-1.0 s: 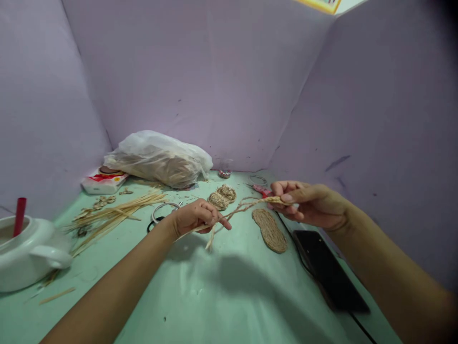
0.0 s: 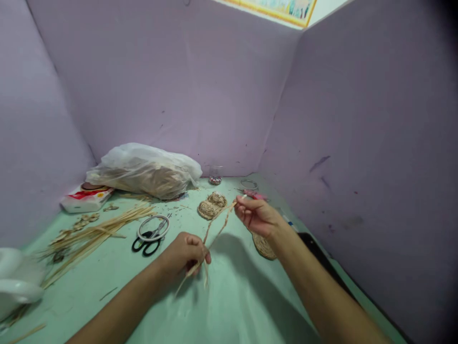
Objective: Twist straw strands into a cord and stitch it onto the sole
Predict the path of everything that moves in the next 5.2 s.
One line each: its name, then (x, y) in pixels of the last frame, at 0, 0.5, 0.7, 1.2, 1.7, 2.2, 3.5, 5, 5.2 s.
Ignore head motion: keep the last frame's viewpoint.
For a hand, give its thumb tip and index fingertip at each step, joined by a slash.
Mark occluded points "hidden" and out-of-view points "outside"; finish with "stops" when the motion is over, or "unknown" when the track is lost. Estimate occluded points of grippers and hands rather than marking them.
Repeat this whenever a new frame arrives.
twisted straw cord: (213, 233) (222, 250) (224, 253) (223, 254) (224, 255) (222, 253) (222, 253) (200, 257) (202, 252)
left hand: (202, 258)/(205, 261) (200, 290)/(199, 293) (205, 288)/(205, 293) (212, 281)/(215, 287) (213, 277)/(213, 284) (211, 275)/(213, 283) (208, 276)/(204, 277) (196, 246)/(199, 257) (195, 250)/(198, 250)
right hand: (238, 202)/(240, 196) (235, 211)/(233, 208) (233, 210)/(231, 213) (251, 214)/(235, 213) (231, 216)/(228, 213) (228, 219)/(225, 213) (242, 218)/(243, 212) (210, 259)/(208, 263) (210, 254)/(209, 257)

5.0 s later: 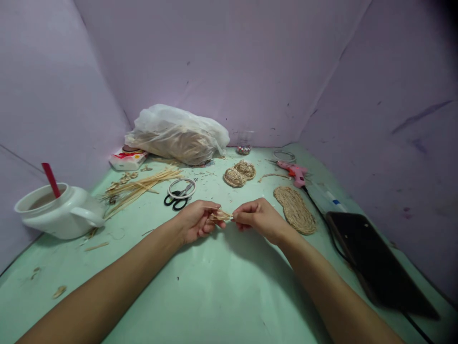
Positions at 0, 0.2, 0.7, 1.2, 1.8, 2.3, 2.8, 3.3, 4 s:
twisted straw cord: (225, 217) (227, 212) (229, 210) (223, 220) (220, 210) (240, 217) stops
left hand: (221, 207)/(223, 217) (220, 210)/(223, 211) (222, 213)/(222, 206) (219, 223)/(220, 227) (214, 214)/(212, 215) (234, 232)/(231, 235) (234, 232)/(232, 232) (236, 233)/(232, 233) (233, 225)/(227, 231)
right hand: (235, 219)/(233, 223) (235, 215)/(234, 217) (235, 213)/(233, 217) (235, 226)/(226, 229) (263, 187)/(258, 175) (234, 219)/(234, 229) (229, 235)/(231, 230) (232, 227)/(233, 234) (234, 222)/(239, 232)

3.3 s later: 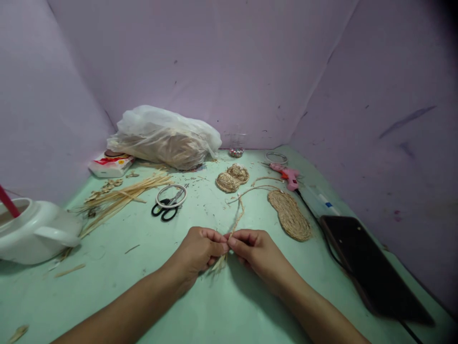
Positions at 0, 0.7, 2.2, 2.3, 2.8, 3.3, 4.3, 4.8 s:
left hand: (230, 246)/(225, 246) (226, 238)/(220, 244) (222, 243)/(223, 251) (223, 246)/(224, 251) (219, 240)/(220, 247) (228, 244)/(231, 239) (228, 242)/(227, 245) (223, 239)/(224, 238)
right hand: (225, 241)/(226, 248) (227, 235)/(233, 246) (226, 238)/(229, 245) (226, 240)/(229, 246) (227, 237)/(231, 244) (227, 234)/(231, 243) (234, 237)/(231, 236) (234, 252)/(223, 256)

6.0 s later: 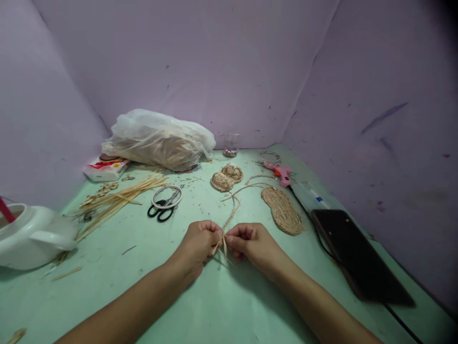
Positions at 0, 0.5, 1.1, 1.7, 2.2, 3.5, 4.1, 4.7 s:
left hand: (220, 241)/(221, 238) (223, 238)/(222, 236) (225, 237)/(224, 238) (226, 240)/(225, 238) (225, 236)/(224, 241) (226, 243)/(228, 245) (221, 239)/(219, 246) (218, 233)/(216, 236)
right hand: (223, 239)/(227, 241) (225, 240)/(224, 237) (228, 239)/(231, 247) (222, 234)/(230, 244) (226, 234)/(231, 240) (223, 233)/(226, 241) (228, 236)/(223, 241) (225, 246)/(220, 253)

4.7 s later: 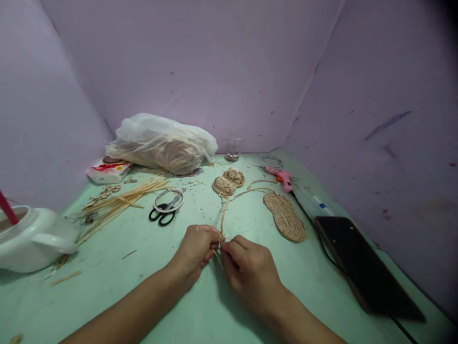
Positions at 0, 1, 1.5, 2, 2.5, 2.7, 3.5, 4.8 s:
twisted straw cord: (223, 226) (238, 238) (220, 255) (238, 247) (238, 244) (239, 241) (225, 245) (231, 233)
left hand: (220, 239)/(218, 242) (237, 254)/(230, 266) (223, 253)/(220, 256) (200, 212)/(204, 216) (202, 223)/(208, 224) (195, 218)/(200, 220) (208, 253)/(221, 252) (189, 201)/(196, 197)
right hand: (227, 252)/(222, 259) (235, 221)/(230, 233) (235, 251)/(217, 250) (233, 239)/(238, 245) (234, 235)/(240, 239) (234, 234)/(239, 239) (222, 244)/(228, 251) (229, 230)/(232, 239)

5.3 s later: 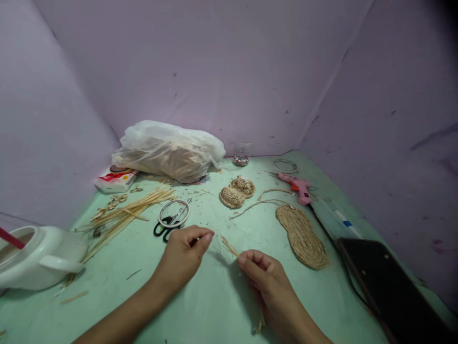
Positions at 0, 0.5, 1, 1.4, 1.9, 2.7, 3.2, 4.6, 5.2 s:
twisted straw cord: (240, 258) (240, 257) (249, 249) (248, 250) (239, 256) (242, 253) (248, 270) (248, 247) (245, 248)
thin white tape roll: (174, 213) (174, 213) (175, 211) (213, 237) (219, 244) (232, 241) (224, 237) (241, 257) (239, 254)
left hand: (210, 234)/(214, 239) (175, 208)/(179, 206) (164, 224)/(171, 230) (206, 249)/(207, 253) (224, 265)/(229, 264) (250, 257)/(236, 237) (241, 253)/(229, 240) (254, 270)/(248, 288) (250, 257)/(241, 279)
right hand: (237, 255)/(240, 267) (238, 255)/(241, 265) (247, 247)/(250, 255) (247, 254)/(247, 261) (242, 260)/(240, 267) (241, 255)/(241, 266) (246, 256)/(243, 268) (249, 247)/(248, 255) (247, 254)/(244, 260)

